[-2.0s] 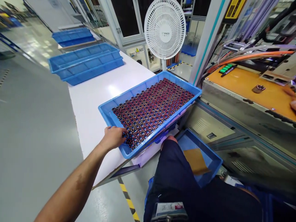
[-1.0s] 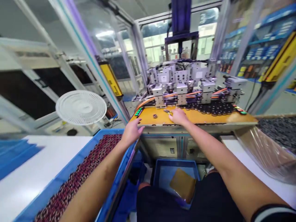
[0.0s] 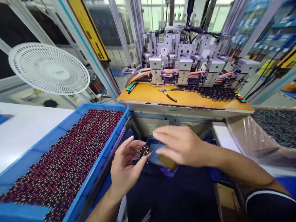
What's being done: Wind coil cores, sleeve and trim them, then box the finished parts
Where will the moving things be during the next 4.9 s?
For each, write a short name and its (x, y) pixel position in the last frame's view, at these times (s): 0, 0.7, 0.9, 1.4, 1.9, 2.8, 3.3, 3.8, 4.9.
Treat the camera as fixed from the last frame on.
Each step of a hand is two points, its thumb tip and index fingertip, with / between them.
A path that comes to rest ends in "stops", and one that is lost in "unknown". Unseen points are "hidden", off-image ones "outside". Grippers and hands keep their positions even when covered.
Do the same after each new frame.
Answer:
copper-wound coil core: (144, 150) (152, 165) (153, 164) (156, 167) (158, 169) (165, 179) (159, 176) stops
left hand: (148, 155)/(134, 137) (154, 170)/(139, 151) (153, 170)/(138, 150) (154, 173)/(143, 153) (159, 178)/(159, 163) (165, 185)/(168, 170) (158, 182)/(159, 168) (159, 183)/(161, 170) (155, 185)/(161, 171)
right hand: (158, 143)/(156, 134) (156, 169)/(163, 165) (156, 166)/(163, 163) (159, 170)/(165, 166) (159, 169)/(167, 169) (168, 172)/(166, 163) (162, 167)/(166, 169) (164, 170)/(163, 174) (166, 177)/(162, 172)

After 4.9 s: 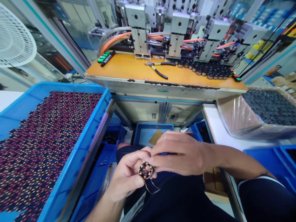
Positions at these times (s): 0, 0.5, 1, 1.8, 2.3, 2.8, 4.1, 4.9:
copper-wound coil core: (147, 170) (149, 167) (154, 159) (152, 169) (145, 159) (153, 172) (141, 165) (143, 155)
left hand: (144, 181)/(151, 162) (148, 180)/(153, 162) (152, 167)/(156, 153) (141, 174)/(156, 161) (143, 193)/(140, 166) (133, 190)/(152, 168) (116, 178)/(133, 158) (144, 160)/(133, 154)
right hand: (157, 170)/(152, 164) (158, 169)/(157, 166) (161, 160)/(160, 161) (160, 165)/(162, 173) (154, 160)/(155, 157) (165, 167)/(164, 167) (148, 162)/(147, 164) (152, 151)/(153, 156)

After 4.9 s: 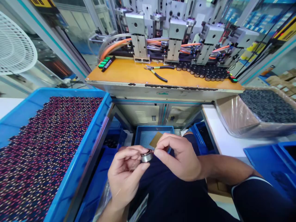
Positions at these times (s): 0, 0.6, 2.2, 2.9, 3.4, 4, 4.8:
copper-wound coil core: (147, 157) (148, 154) (150, 147) (148, 150) (154, 155) (133, 154) (143, 148)
green and black cutting pliers: (156, 72) (156, 72) (156, 72) (156, 72) (156, 72) (154, 69) (170, 162)
left hand: (148, 161)/(137, 156) (139, 156)/(140, 152) (151, 155)/(149, 143) (151, 155)/(152, 148) (154, 162)/(159, 155) (133, 160)/(134, 156) (144, 154)/(144, 149)
right hand: (156, 152)/(158, 157) (149, 165)/(146, 156) (175, 137)/(168, 130) (179, 134)/(179, 138) (162, 154)/(169, 159) (149, 76)/(155, 71) (175, 173)/(160, 153)

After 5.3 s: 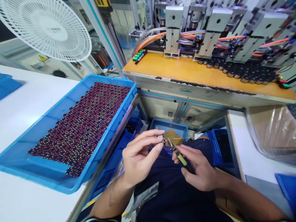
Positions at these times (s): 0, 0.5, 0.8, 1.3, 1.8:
green and black cutting pliers: (179, 156) (179, 150) (186, 155) (182, 159) (182, 160)
left hand: (161, 145)/(164, 141) (162, 145)/(165, 142) (163, 149)/(155, 145) (160, 152)/(148, 148) (160, 155)/(148, 151)
right hand: (182, 168)/(172, 146) (182, 162)/(172, 144) (191, 168)/(179, 146) (190, 177)/(174, 150) (187, 176)/(172, 153)

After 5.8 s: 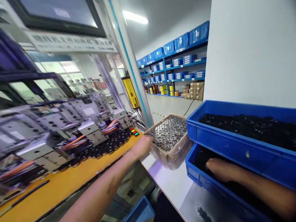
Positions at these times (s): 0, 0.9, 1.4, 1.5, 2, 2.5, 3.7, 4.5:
bare silver metal core: hidden (168, 142) (168, 188) (171, 192) (171, 196) (173, 198) (175, 202) (177, 202)
black plastic core sleeve: hidden hidden (191, 168) (181, 173) (181, 193) (181, 198) (178, 202) (181, 205)
right hand: (218, 172)/(212, 176) (216, 168)/(214, 175) (192, 169)/(193, 172) (185, 179)/(186, 181) (182, 199)/(184, 201) (182, 205)/(182, 205) (181, 204)/(176, 198) (182, 212)/(179, 198)

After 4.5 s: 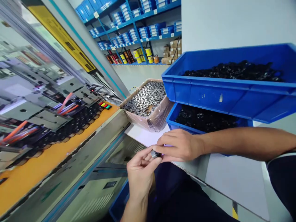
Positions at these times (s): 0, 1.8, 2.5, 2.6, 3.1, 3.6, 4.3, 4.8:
bare silver metal core: (154, 154) (132, 166) (147, 162) (147, 164) (151, 165) (151, 161) (152, 162) (41, 171)
black plastic core sleeve: (158, 154) (130, 168) (145, 164) (145, 165) hidden hidden hidden hidden
left hand: (162, 157)/(153, 147) (142, 173)/(134, 159) (158, 168)/(147, 155) (158, 169)/(147, 155) (162, 168)/(151, 156) (156, 166)/(151, 154) (159, 166)/(153, 154) (56, 163)/(56, 163)

